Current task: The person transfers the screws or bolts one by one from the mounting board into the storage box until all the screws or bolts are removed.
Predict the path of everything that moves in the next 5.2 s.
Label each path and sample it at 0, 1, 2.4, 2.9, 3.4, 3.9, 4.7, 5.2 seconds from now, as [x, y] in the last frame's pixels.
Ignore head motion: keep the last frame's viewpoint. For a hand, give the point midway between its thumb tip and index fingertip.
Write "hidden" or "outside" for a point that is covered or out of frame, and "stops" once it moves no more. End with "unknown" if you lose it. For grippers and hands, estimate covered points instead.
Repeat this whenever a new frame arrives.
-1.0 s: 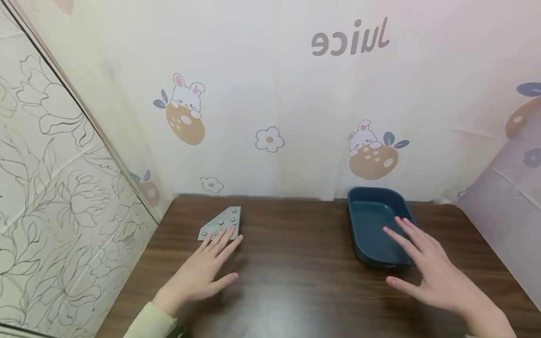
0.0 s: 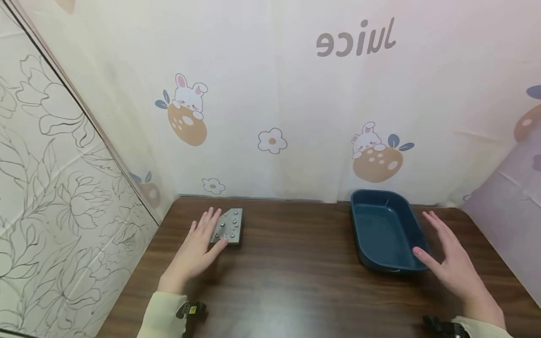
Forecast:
left hand: [231, 225] [214, 215] [236, 212] [241, 211] stops

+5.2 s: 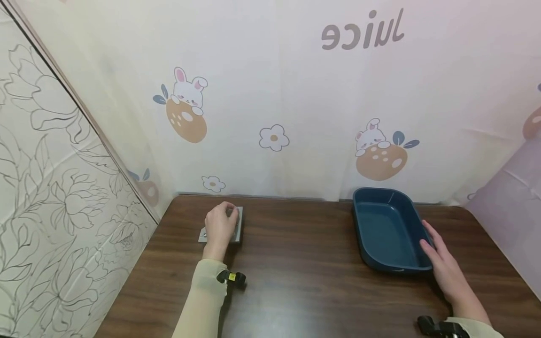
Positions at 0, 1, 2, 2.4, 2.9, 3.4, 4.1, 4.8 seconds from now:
silver bolt: [236, 208] [235, 207] [234, 206] [235, 205] [242, 206] [246, 206] [253, 201] [289, 200]
left hand: [242, 209] [242, 207] [240, 206] [241, 204] [248, 205] [253, 206] [261, 201] [298, 199]

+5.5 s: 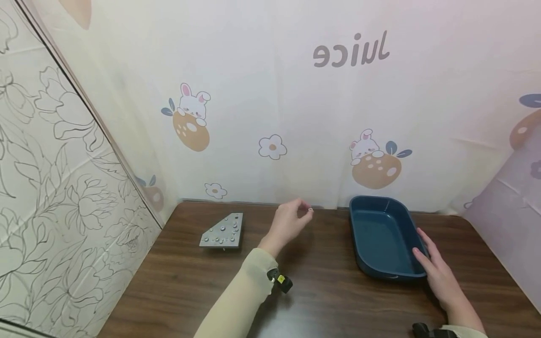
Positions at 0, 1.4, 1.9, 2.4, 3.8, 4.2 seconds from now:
silver bolt: [309, 209] [356, 222] [365, 231] [372, 241] [379, 257] [381, 256]
left hand: [320, 210] [367, 221] [378, 232] [385, 241] [392, 260] [393, 255]

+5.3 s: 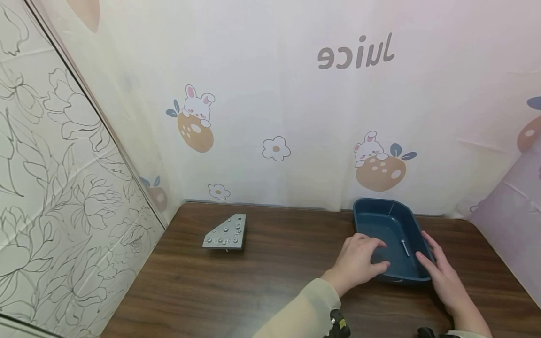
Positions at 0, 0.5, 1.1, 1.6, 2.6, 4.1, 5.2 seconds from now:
left hand: [398, 257] [397, 256] [391, 246] [388, 242] [360, 231] [308, 225] [279, 221]

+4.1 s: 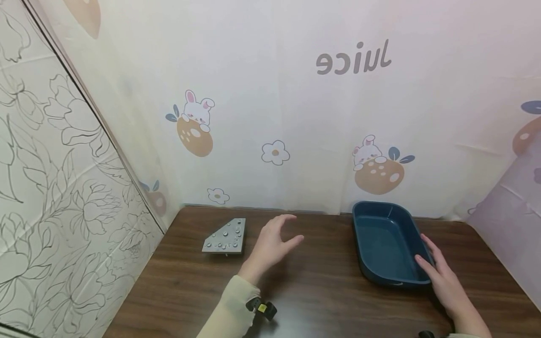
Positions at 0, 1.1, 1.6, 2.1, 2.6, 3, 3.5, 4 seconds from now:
left hand: [308, 228] [279, 224] [258, 220] [246, 222] [244, 226] [243, 227] [245, 230] [246, 233]

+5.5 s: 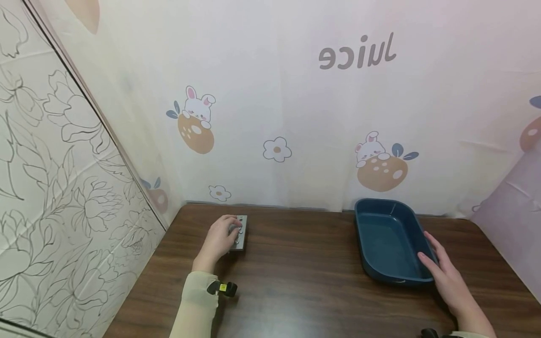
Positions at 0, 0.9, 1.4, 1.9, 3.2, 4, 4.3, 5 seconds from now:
silver bolt: [239, 229] [239, 229] [239, 228] [240, 225] [242, 222] [248, 221] [251, 221] [262, 222]
left hand: [247, 229] [247, 229] [246, 228] [245, 226] [249, 223] [256, 223] [259, 223] [271, 224]

